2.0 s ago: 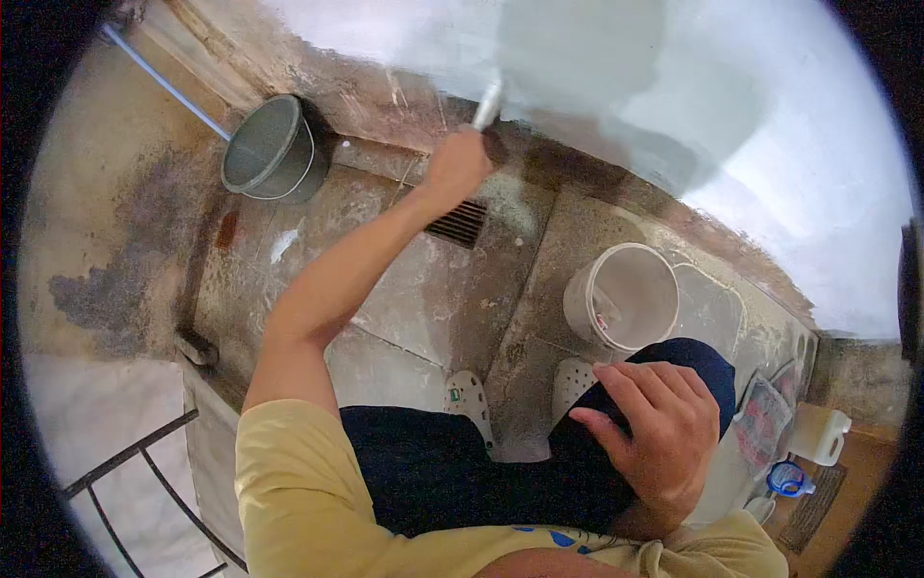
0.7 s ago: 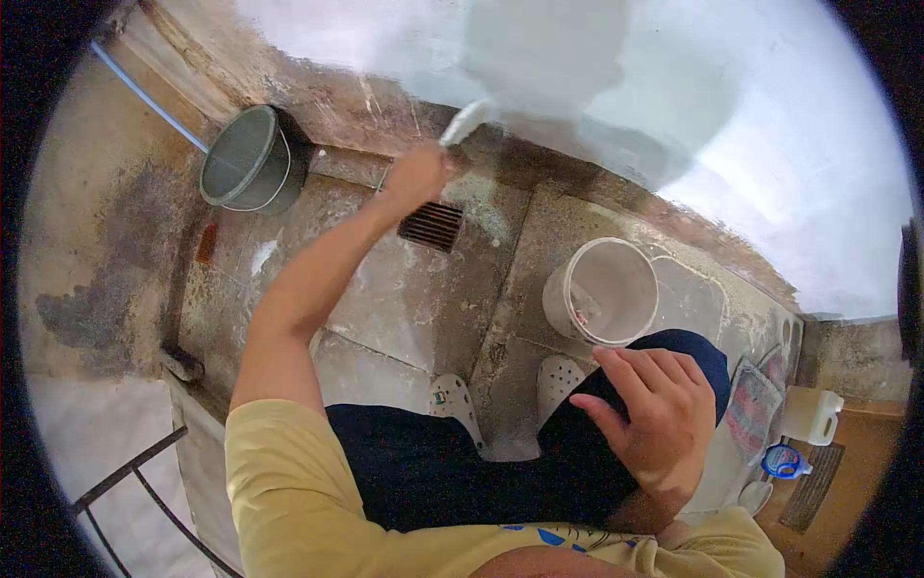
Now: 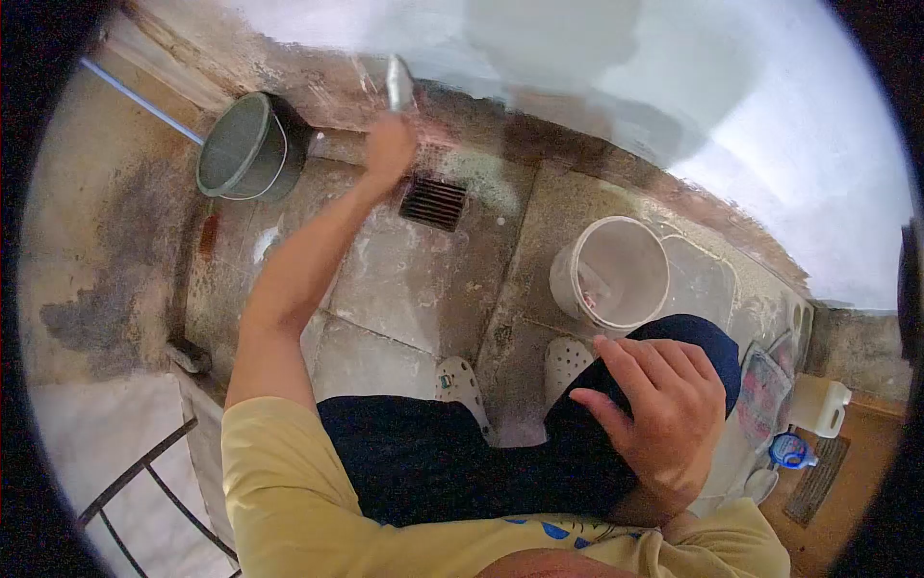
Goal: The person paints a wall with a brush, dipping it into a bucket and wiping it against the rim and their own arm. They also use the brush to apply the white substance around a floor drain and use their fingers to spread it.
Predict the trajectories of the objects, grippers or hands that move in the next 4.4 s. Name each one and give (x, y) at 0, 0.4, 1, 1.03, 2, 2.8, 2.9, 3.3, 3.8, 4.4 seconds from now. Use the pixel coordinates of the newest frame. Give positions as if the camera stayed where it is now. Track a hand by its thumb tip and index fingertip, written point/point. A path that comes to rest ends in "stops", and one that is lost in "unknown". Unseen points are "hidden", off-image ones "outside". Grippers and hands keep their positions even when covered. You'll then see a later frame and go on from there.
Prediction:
wide paintbrush coated in white paint: (399, 90) (495, 120) (420, 130) (431, 133) (638, 249) (622, 270) (623, 270) (622, 269) (629, 261) (585, 253)
left hand: (407, 123)/(397, 125) (472, 144)/(458, 147) (409, 153)/(399, 159) (416, 155)/(405, 161) (602, 247)/(606, 237) (617, 288)/(610, 281) (618, 289)/(610, 284) (619, 289)/(612, 282) (607, 273)/(604, 263) (540, 267)/(542, 251)
right hand: (585, 393)/(608, 342) (579, 391)/(605, 339) (578, 399)/(598, 347) (577, 400)/(595, 348) (561, 449)/(571, 434) (597, 481)/(599, 462) (602, 480)/(603, 462) (611, 476)/(609, 457) (609, 483)/(610, 464) (598, 473)/(594, 438)

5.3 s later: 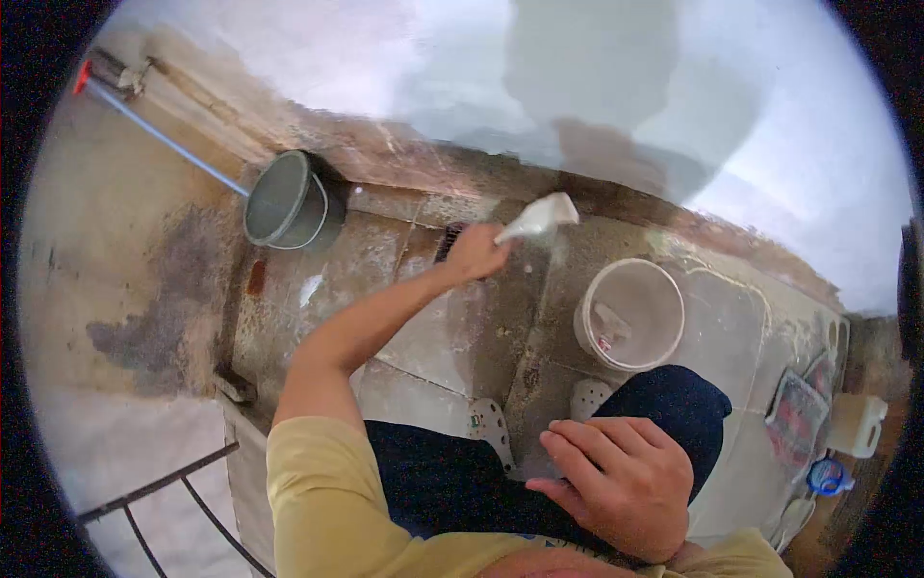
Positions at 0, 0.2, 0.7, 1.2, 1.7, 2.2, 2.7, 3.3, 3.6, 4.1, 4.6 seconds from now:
wide paintbrush coated in white paint: (533, 220) (444, 173) (385, 163) (384, 147) (302, 154) (391, 148) (376, 144) (419, 145) (372, 138) (446, 142) (327, 155)
left hand: (514, 240)/(499, 243) (437, 196)/(425, 205) (378, 183)/(373, 196) (368, 163)/(369, 179) (312, 160)/(313, 171) (397, 167)/(391, 178) (364, 162)/(360, 167) (407, 167)/(401, 172) (366, 158)/(360, 165) (446, 181)/(438, 186) (336, 178)/(333, 181)
right hand: (540, 483)/(551, 443) (534, 484)/(547, 442) (533, 460)/(551, 417) (534, 444)/(553, 398) (536, 441)/(555, 394) unknown

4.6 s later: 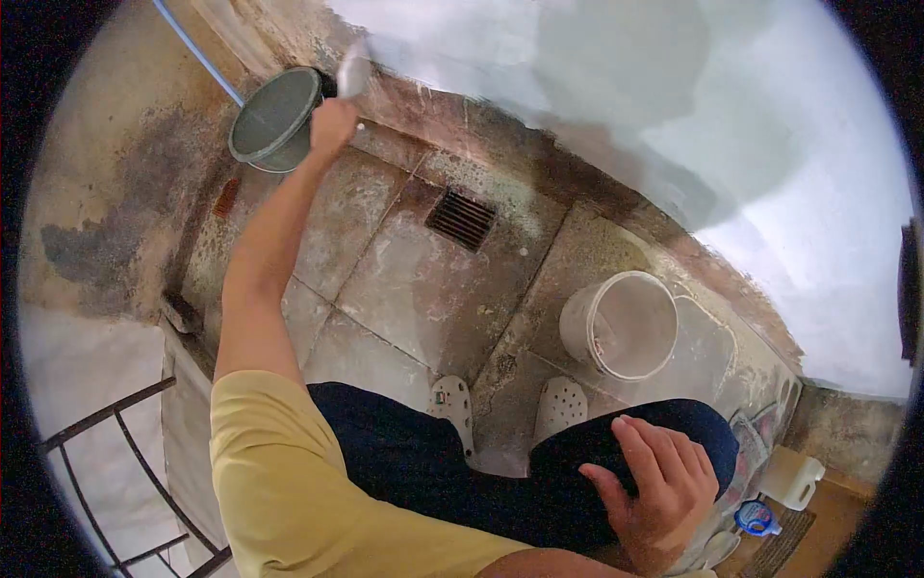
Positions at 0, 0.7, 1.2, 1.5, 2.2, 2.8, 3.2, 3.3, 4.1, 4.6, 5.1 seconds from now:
wide paintbrush coated in white paint: (351, 77) (450, 104) (480, 131) (353, 84) (494, 143) (434, 88) (483, 134) (440, 121) (560, 159) (366, 70) (532, 135)
left hand: (354, 104)/(347, 107) (455, 134)/(446, 138) (457, 157)/(447, 159) (366, 107)/(351, 112) (471, 177)/(463, 174) (446, 121)/(435, 123) (476, 163)/(465, 160) (446, 145)/(432, 145) (532, 194)/(526, 190) (374, 90)/(378, 97) (525, 160)/(530, 165)
right hand: (587, 471)/(623, 425) (597, 443)/(631, 402) (586, 439)/(618, 393) (587, 439)/(622, 391) (590, 438)/(621, 390) (598, 451)/(631, 405) (601, 441)/(633, 397) (599, 444)/(633, 399) (595, 436)/(626, 392) (593, 447)/(625, 399) (587, 443)/(617, 394)

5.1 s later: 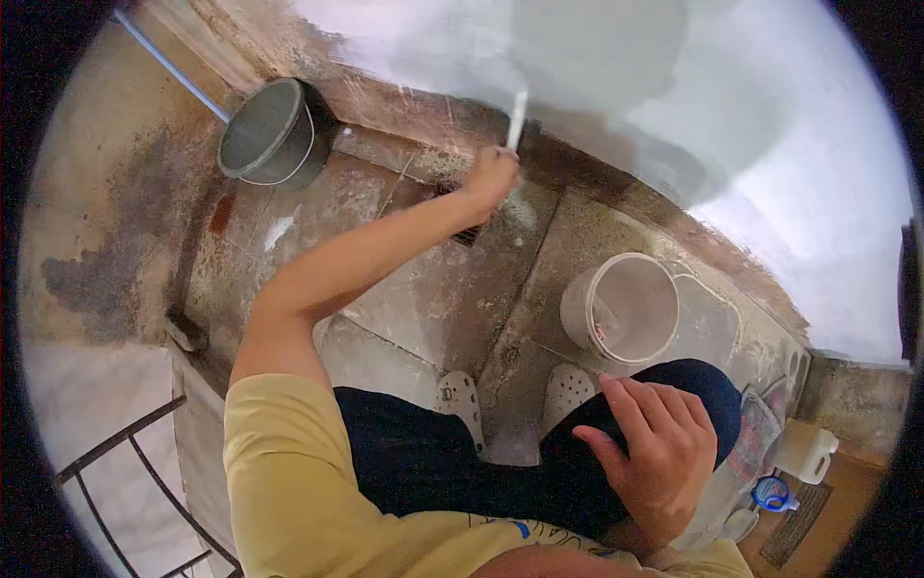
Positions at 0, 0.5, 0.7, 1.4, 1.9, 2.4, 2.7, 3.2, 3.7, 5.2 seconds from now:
wide paintbrush coated in white paint: (515, 124) (399, 100) (421, 75) (557, 154) (385, 84) (458, 98) (551, 135) (537, 171) (509, 138) (562, 198)
left hand: (510, 151)/(515, 155) (431, 118)/(437, 117) (440, 96)/(448, 94) (568, 184)/(573, 191) (415, 94)/(422, 91) (484, 116)/(492, 119) (569, 153)/(576, 164) (549, 198)/(553, 209) (508, 167)/(495, 159) (540, 210)/(531, 210)

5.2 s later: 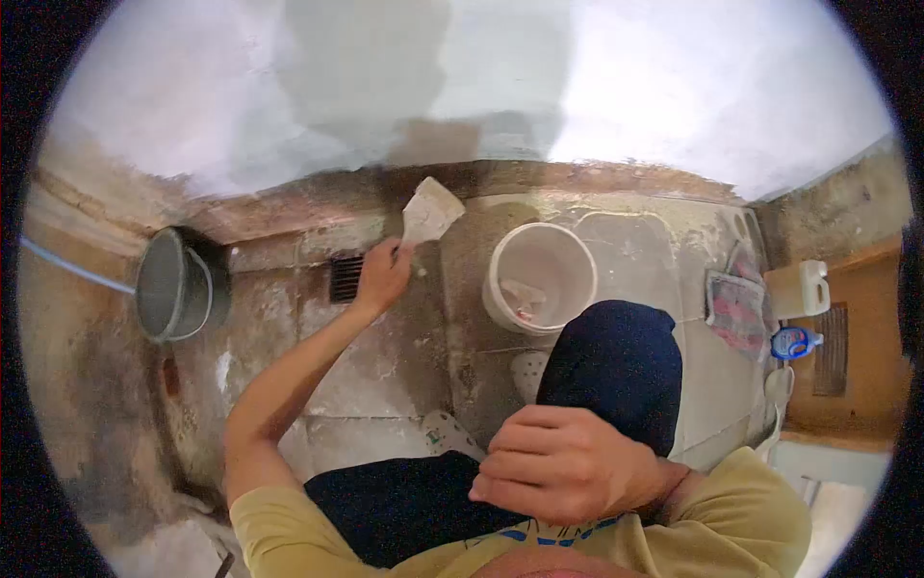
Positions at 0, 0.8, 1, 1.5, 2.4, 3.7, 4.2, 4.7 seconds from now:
wide paintbrush coated in white paint: (424, 218) (509, 193) (510, 202) (531, 174) (561, 264) (573, 278) stops
left hand: (409, 241)/(405, 244) (487, 208)/(483, 197) (489, 213)/(485, 202) (510, 189)/(500, 175) (538, 261)/(533, 245) (550, 262)/(548, 262) (560, 269)/(556, 269) (559, 270)/(559, 270)
right hand: (496, 495)/(492, 479) (568, 451)/(573, 437) (516, 496)/(531, 480) (550, 472)/(549, 460) (639, 457)/(614, 432) (600, 467)/(575, 436) stops

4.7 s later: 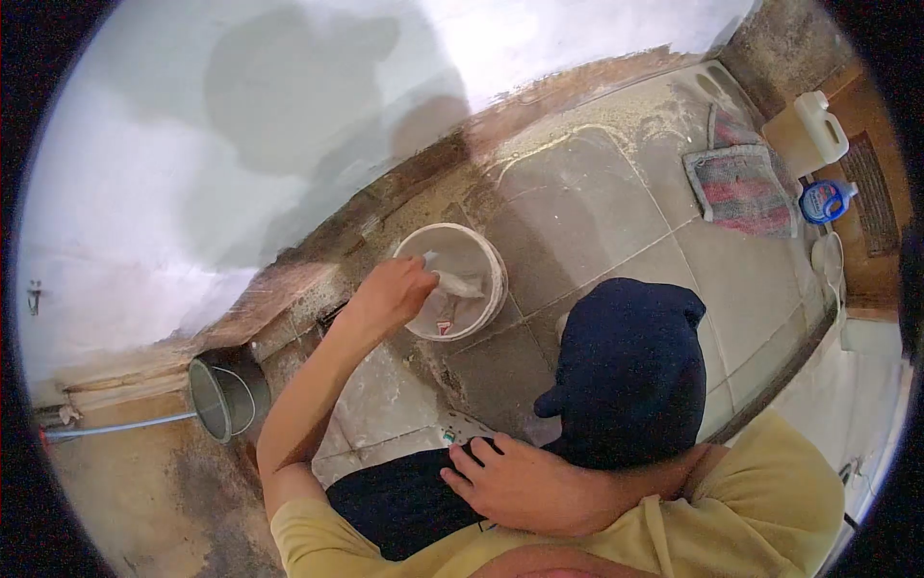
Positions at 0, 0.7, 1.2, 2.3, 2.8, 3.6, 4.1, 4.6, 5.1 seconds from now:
left hand: (423, 286)/(426, 284) (437, 286)/(445, 274) (443, 285)/(447, 271) (442, 269)/(438, 271) (445, 271)/(442, 268) (448, 278)/(440, 281) (453, 269)/(444, 272) (445, 267)/(440, 269) (443, 271)/(437, 271)
right hand: (484, 494)/(453, 464) (486, 486)/(454, 456) (484, 485)/(453, 456) (483, 487)/(452, 457) (452, 455)/(439, 433) (314, 525)/(325, 511) (426, 502)/(431, 491) (432, 471)/(436, 453) (416, 488)/(398, 476)

